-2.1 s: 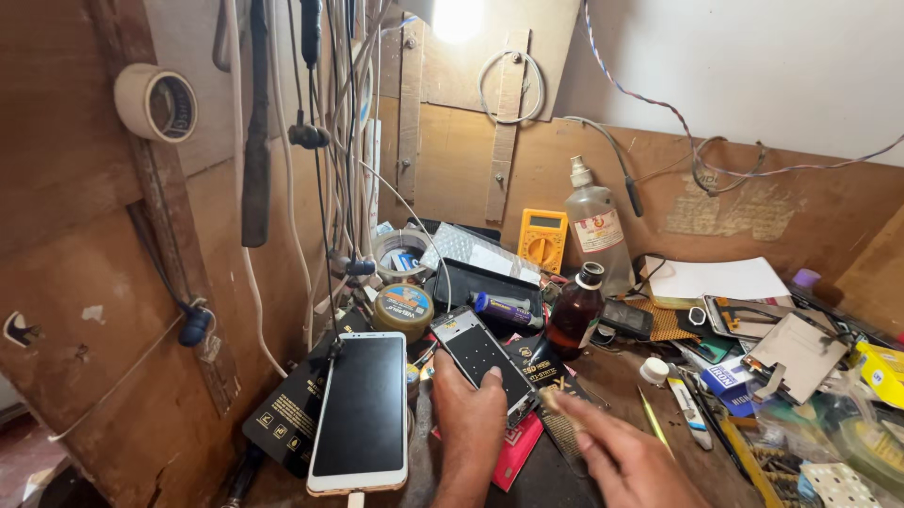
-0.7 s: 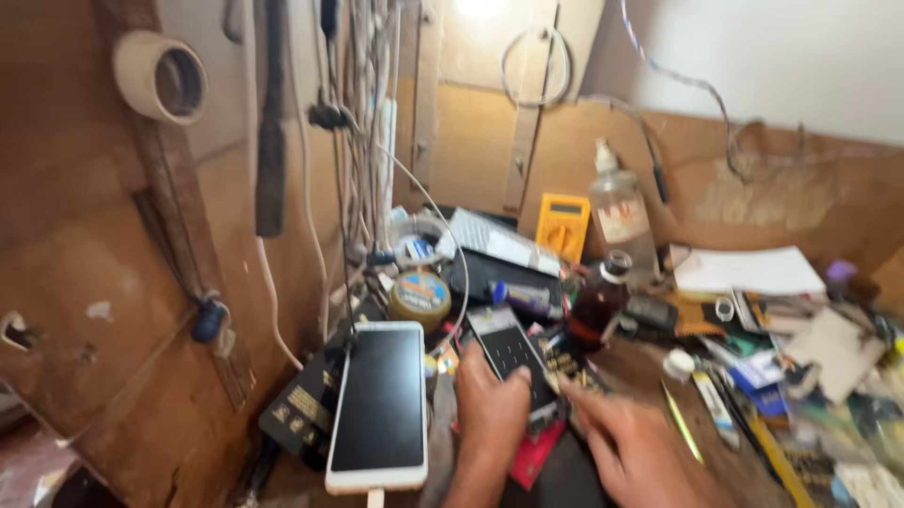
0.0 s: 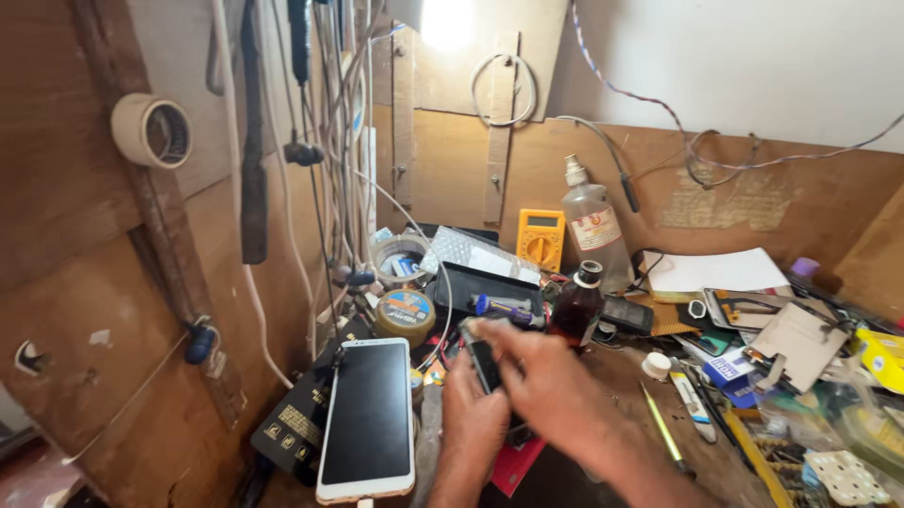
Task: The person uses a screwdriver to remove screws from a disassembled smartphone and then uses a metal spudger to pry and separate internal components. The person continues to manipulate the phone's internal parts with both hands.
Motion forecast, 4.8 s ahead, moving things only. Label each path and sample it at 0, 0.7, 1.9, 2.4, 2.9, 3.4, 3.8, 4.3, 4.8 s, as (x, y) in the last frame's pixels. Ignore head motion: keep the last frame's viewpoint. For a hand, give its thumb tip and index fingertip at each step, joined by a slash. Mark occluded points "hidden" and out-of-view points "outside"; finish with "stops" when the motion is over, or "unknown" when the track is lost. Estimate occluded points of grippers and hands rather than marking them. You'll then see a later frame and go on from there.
disassembled smartphone frame: (484, 367) (486, 372) (505, 376) (505, 375) (500, 368) (494, 367) (487, 367) (491, 369) (496, 370)
toothbrush: (506, 353) (502, 356) (530, 326) (541, 358) (627, 389) (589, 404) (581, 431) (572, 408) (593, 435)
right hand: (501, 349)/(485, 321) (501, 344)/(479, 313) (538, 343)/(524, 313) (540, 363)/(530, 345) (623, 405)/(619, 375) (593, 420)/(581, 391) (575, 431)/(560, 398) (571, 410)/(559, 375) (592, 438)/(572, 411)

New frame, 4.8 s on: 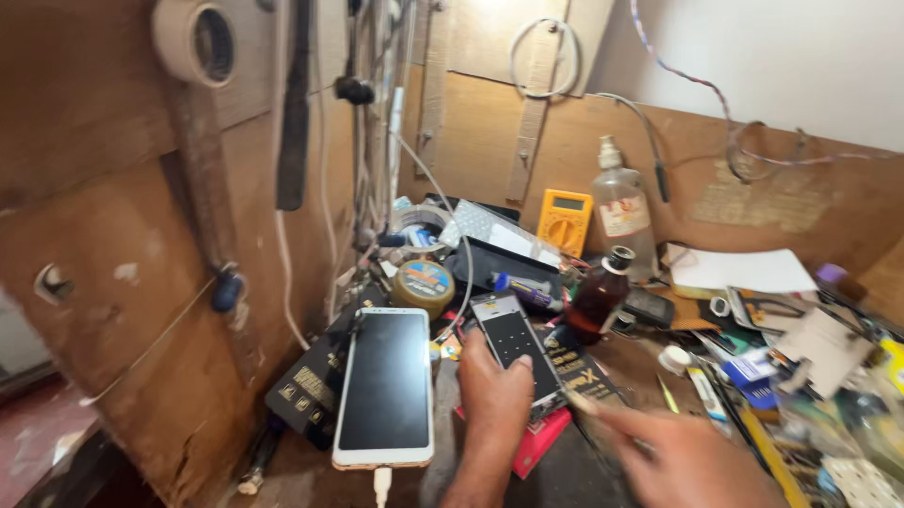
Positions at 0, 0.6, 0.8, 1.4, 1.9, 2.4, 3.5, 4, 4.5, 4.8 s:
toothbrush: (614, 426) (556, 439) (564, 429) (582, 408) (626, 385) (625, 381) (581, 422) (565, 441) (589, 460) (567, 458)
right hand: (614, 429)/(594, 400) (582, 450)/(553, 396) (572, 444)/(556, 399) (586, 429)/(577, 388) (601, 399)/(593, 362) (613, 402)/(607, 372) (580, 427)/(568, 388) (555, 447)/(545, 390) (561, 451)/(554, 415) (558, 458)/(546, 404)

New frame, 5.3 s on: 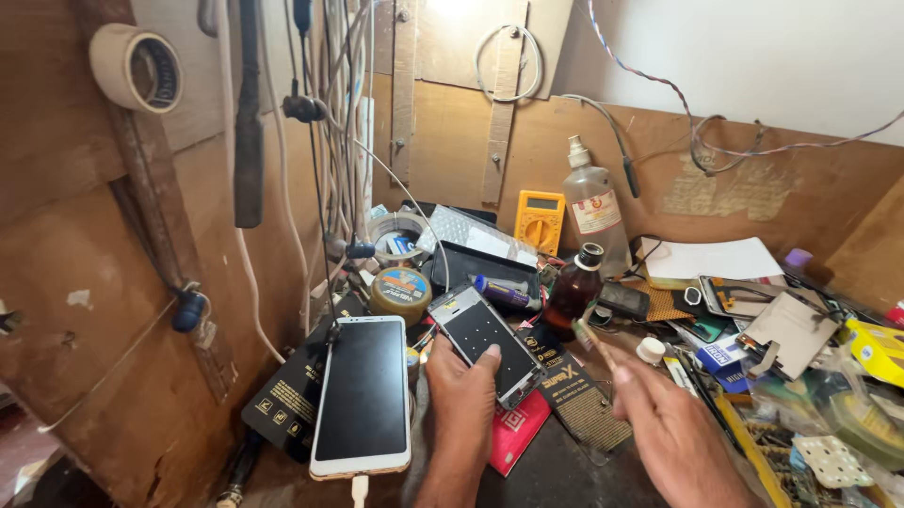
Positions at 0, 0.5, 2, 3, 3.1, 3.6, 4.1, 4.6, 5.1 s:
disassembled smartphone frame: (486, 344) (492, 349) (511, 351) (569, 388) (586, 364) (545, 330) (508, 346) (504, 342) (498, 339)
toothbrush: (605, 356) (523, 331) (613, 305) (651, 346) (681, 344) (631, 368) (615, 379) (552, 356) (599, 387)
left hand: (497, 350)/(482, 323) (504, 357)/(487, 324) (517, 359)/(507, 325) (542, 323)/(542, 337) (509, 306)/(522, 328) (552, 299)/(553, 302) (453, 291)/(522, 303) (450, 299)/(515, 309) (438, 296)/(504, 311)
right hand: (616, 375)/(607, 349) (536, 347)/(509, 310) (592, 323)/(595, 317) (631, 359)/(623, 376) (653, 352)/(647, 365) (602, 362)/(600, 373) (627, 387)/(616, 374) (557, 377)/(544, 333) (590, 393)/(577, 350)

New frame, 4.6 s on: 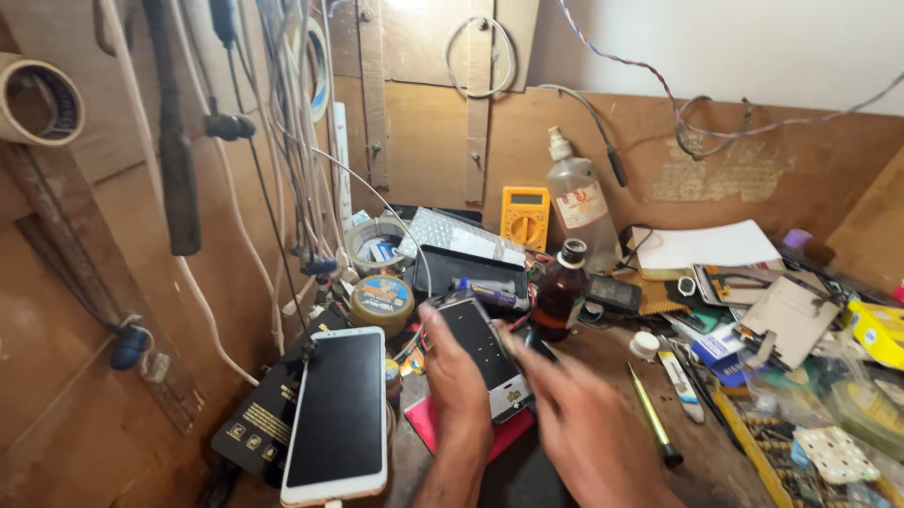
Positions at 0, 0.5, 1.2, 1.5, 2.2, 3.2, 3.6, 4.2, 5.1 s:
disassembled smartphone frame: (482, 354) (476, 351) (471, 358) (471, 355) (483, 362) (492, 367) (493, 363) (497, 366) (500, 366)
toothbrush: (531, 367) (580, 397) (547, 422) (558, 397) (498, 327) (505, 323) (545, 376) (576, 430) (591, 437)
left hand: (423, 313)/(493, 318) (410, 311)/(481, 321) (406, 323)/(466, 317) (406, 319)/(476, 319) (434, 325)/(482, 317) (436, 323)/(488, 318) (428, 316)/(444, 330) (444, 311)/(449, 320) (444, 313)/(460, 327)
right hand: (538, 389)/(522, 343) (573, 403)/(558, 359) (563, 413)/(552, 381) (559, 413)/(546, 373) (504, 344)/(490, 304) (503, 338)/(486, 304) (562, 394)/(539, 350) (582, 456)/(557, 410) (562, 438)/(542, 403)

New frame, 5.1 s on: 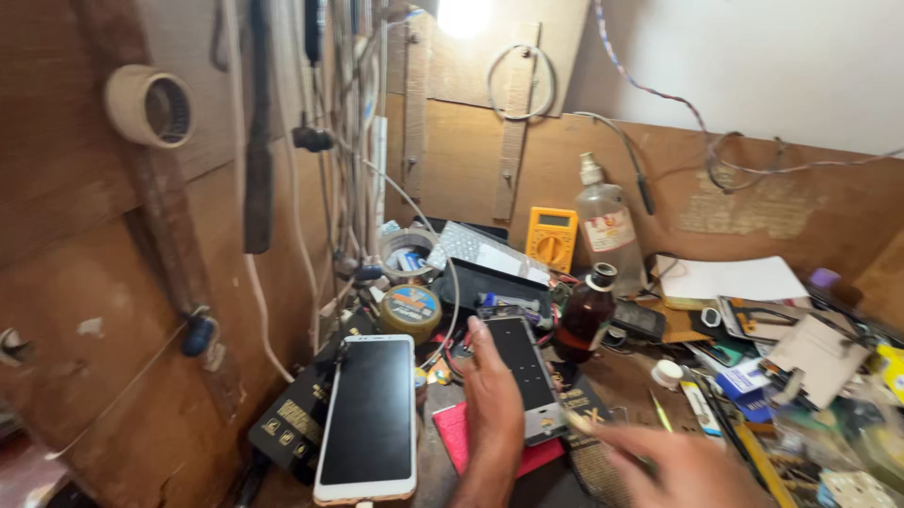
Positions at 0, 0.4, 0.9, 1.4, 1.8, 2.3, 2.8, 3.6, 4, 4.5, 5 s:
toothbrush: (616, 447) (647, 416) (539, 346) (760, 412) (740, 407) (741, 414) (742, 422) stops
yellow-green screwdriver: (662, 415) (662, 415) (662, 415) (662, 415) (674, 412) (697, 410) (673, 373) (610, 416) (622, 435) (613, 435) (593, 424)
left hand: (474, 321)/(485, 336) (466, 325)/(495, 334) (460, 321)/(488, 328) (481, 319)/(510, 337) (511, 343)/(514, 340) (518, 353)/(519, 351) (519, 360)/(497, 343) stops
right hand: (585, 448)/(566, 414) (650, 434)/(645, 399) (542, 367)/(530, 331) (757, 420)/(770, 404) (654, 428)/(692, 423) (684, 413)/(699, 404) (660, 384)/(666, 372) (609, 423)/(615, 418) (623, 435)/(624, 438) (616, 442)/(617, 433) (597, 423)/(598, 414)

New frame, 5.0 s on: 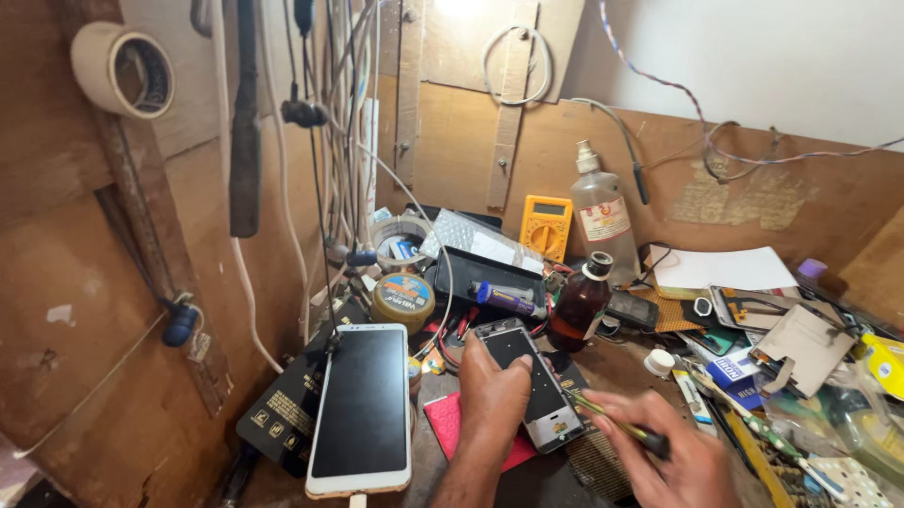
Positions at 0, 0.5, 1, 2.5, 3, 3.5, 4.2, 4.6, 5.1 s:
yellow-green screwdriver: (619, 423) (577, 352) (573, 333) (554, 345) (588, 321) (591, 336) (639, 425) (652, 447) (621, 462)
left hand: (527, 359)/(500, 334) (533, 358)/(497, 330) (532, 357)/(512, 330) (527, 364)/(524, 332) (536, 360)/(518, 333) (538, 361)/(520, 335) (535, 363)/(520, 339) (536, 364)/(519, 338) (540, 362)/(527, 336)
right hand: (602, 419)/(603, 410) (560, 349)/(565, 341) (557, 328)/(560, 326) (540, 340)/(542, 340) (568, 318)/(575, 320) (578, 336)/(585, 336) (625, 425)/(622, 420) (631, 447)/(630, 443) (595, 452)/(606, 450)

